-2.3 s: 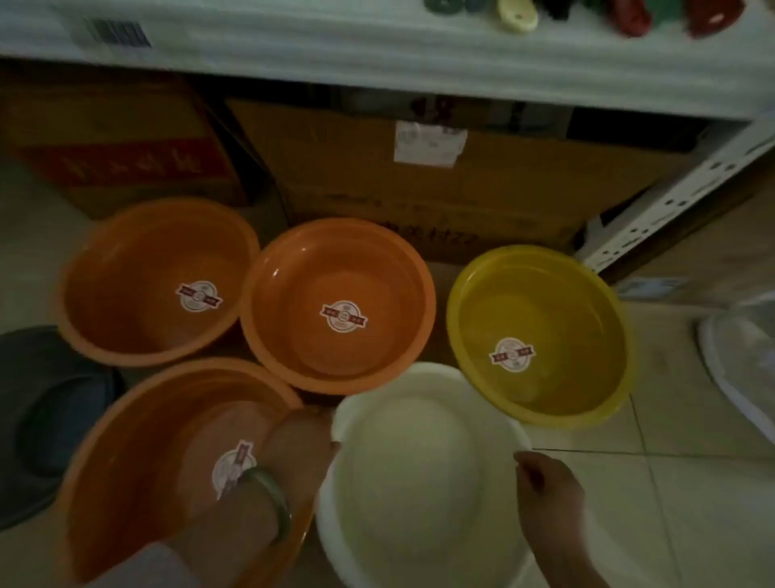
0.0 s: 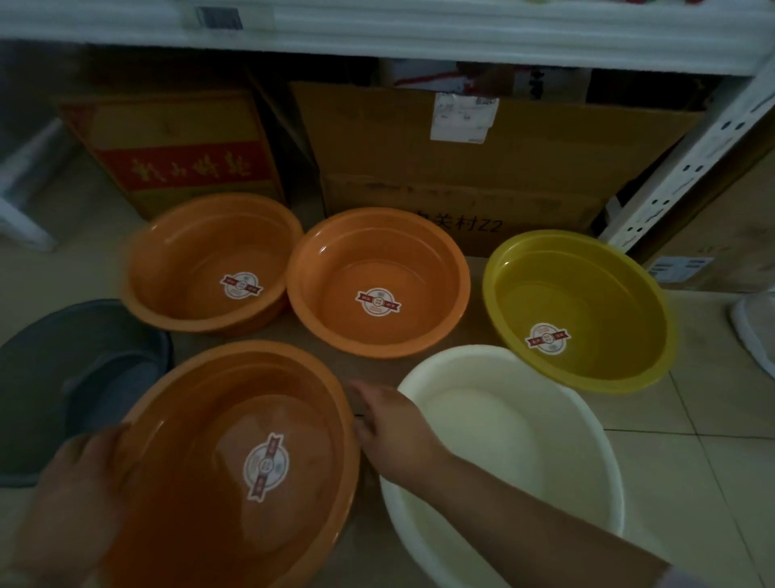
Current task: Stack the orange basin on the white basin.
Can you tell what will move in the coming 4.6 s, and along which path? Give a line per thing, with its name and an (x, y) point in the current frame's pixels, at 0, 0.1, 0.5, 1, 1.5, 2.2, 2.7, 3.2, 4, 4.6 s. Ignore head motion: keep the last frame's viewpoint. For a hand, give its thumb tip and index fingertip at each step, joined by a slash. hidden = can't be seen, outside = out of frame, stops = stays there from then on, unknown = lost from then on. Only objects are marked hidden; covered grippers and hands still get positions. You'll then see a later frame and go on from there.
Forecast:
orange plastic basin: (230, 473) (234, 474) (237, 476) (260, 415) (499, 432) (493, 474) (461, 485) (413, 493) (405, 504) (405, 504)
orange plastic basin: (378, 282) (378, 282) (378, 282) (378, 282) (378, 282) (378, 282) (378, 282) (378, 282) (374, 283) (372, 267)
right hand: (346, 406)/(336, 385) (335, 411)/(333, 396) (332, 414)/(323, 398) (393, 372)/(381, 339) (627, 417)/(640, 384) (601, 466)/(598, 435) (573, 484)/(570, 436) (514, 474)/(513, 427) (449, 333)/(447, 314) (485, 279)/(474, 274)

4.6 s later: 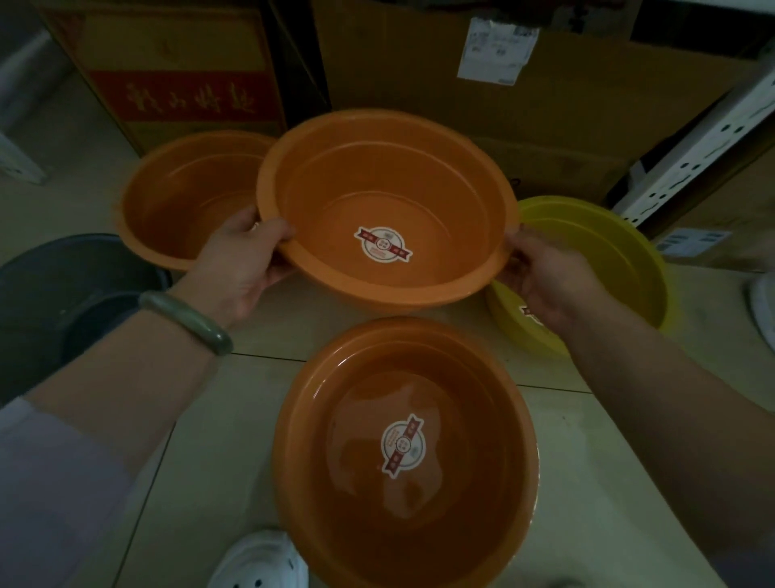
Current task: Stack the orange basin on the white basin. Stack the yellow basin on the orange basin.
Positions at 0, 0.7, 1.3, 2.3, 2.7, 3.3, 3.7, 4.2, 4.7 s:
orange plastic basin: (387, 209) (421, 398) (411, 445) (425, 372) (423, 378) stops
yellow plastic basin: (593, 261) (593, 261) (593, 261) (593, 261) (593, 261) (593, 261) (593, 274) (641, 215) (464, 309)
left hand: (298, 225)/(290, 198) (292, 391)/(288, 365) (284, 449)/(283, 400) (336, 358)/(333, 321) (362, 319)/(320, 292) (509, 248)/(486, 220) (522, 264)/(507, 260) (553, 203)/(542, 178) (364, 281)/(351, 247)
right hand: (506, 228)/(493, 225) (554, 391)/(552, 368) (546, 475)/(542, 436) (526, 392)/(525, 356) (539, 370)/(564, 352) (670, 319)/(709, 299) (665, 332)/(677, 327) outside (616, 304)/(625, 283)

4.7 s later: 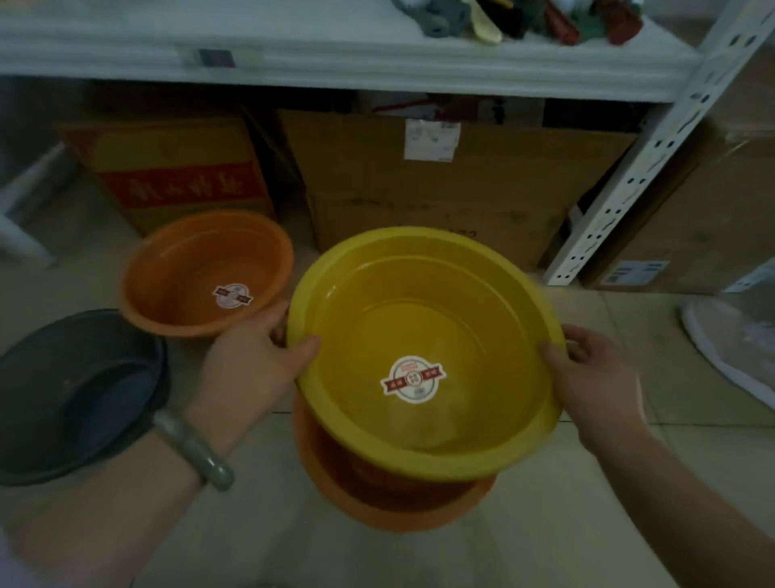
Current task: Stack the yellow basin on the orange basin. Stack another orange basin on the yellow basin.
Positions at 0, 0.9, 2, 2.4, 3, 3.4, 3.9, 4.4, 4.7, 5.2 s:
yellow plastic basin: (425, 352) (377, 397) (389, 401) (389, 401) (389, 401) (389, 401) (389, 401) hidden hidden hidden
orange plastic basin: (207, 274) (207, 274) (207, 274) (232, 279) (224, 242) (295, 257) (362, 361) (357, 385) (355, 385) (360, 473)
left hand: (326, 336)/(317, 308) (285, 397)/(277, 355) (192, 364)/(176, 356) (153, 307)/(146, 314) (135, 287)/(118, 276) (179, 300)/(167, 277) (257, 367)/(250, 324) (269, 385)/(259, 352) (271, 390)/(265, 352) (254, 374)/(237, 353)
right hand: (544, 337)/(553, 318) (456, 378)/(463, 354) (315, 265)/(318, 236) (270, 267)/(290, 265) (289, 259)/(290, 251) (381, 251)/(396, 227) (455, 338)/(457, 306) (438, 368)/(442, 342) (436, 370)/(442, 335) (432, 361)/(457, 320)

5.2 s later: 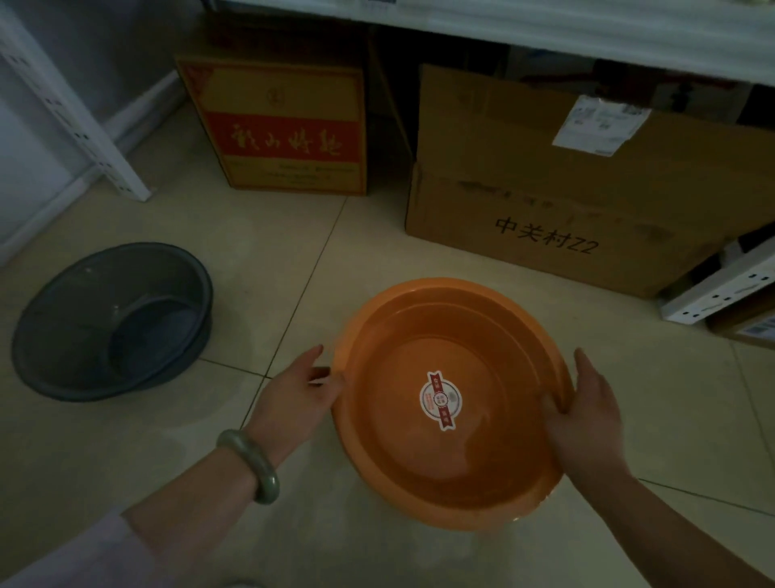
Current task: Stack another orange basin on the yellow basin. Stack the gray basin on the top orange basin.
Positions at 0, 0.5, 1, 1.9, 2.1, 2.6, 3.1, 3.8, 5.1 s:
orange plastic basin: (452, 402) (452, 402) (452, 402) (452, 402) (452, 402) (452, 402) (452, 402) (452, 402) (439, 492)
translucent gray basin: (114, 321) (114, 321) (114, 321) (268, 251) (377, 278) (463, 376) (459, 393) (449, 397) (442, 380)
left hand: (347, 366)/(327, 335) (129, 349)/(127, 330) (56, 361)/outside (169, 271)/(176, 253) (276, 286)/(287, 260) (383, 362)/(385, 327) (385, 390)/(367, 313) (374, 367)/(365, 310) (340, 344)/(350, 354)
right hand: (542, 393)/(579, 350) (343, 282)/(340, 243) (206, 312)/(222, 281) (356, 240)/(380, 209) (479, 278)/(485, 239) (557, 386)/(553, 354) (537, 400)/(568, 350) (526, 409)/(554, 355) (565, 360)/(535, 379)

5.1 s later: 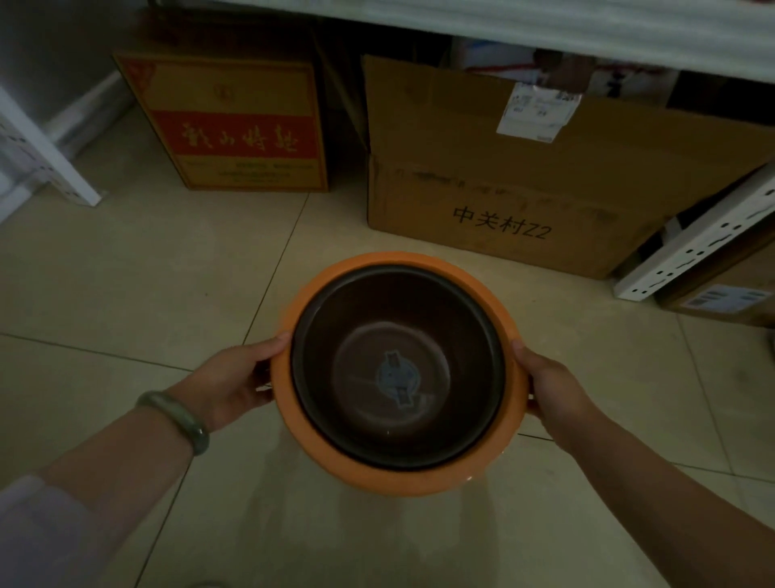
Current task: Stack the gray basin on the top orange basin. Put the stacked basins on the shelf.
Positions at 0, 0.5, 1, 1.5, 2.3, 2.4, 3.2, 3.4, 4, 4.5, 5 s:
white plastic basin: hidden hidden (431, 336) hidden outside outside outside outside outside outside outside
orange plastic basin: (400, 475) (410, 429) hidden hidden hidden hidden outside outside outside outside outside
translucent gray basin: (397, 366) (408, 280) outside hidden outside outside outside outside outside outside outside
left hand: (294, 337)/(306, 347) (252, 239)/(267, 256) outside unknown
right hand: (514, 338)/(489, 359) (576, 251)/(564, 277) outside unknown

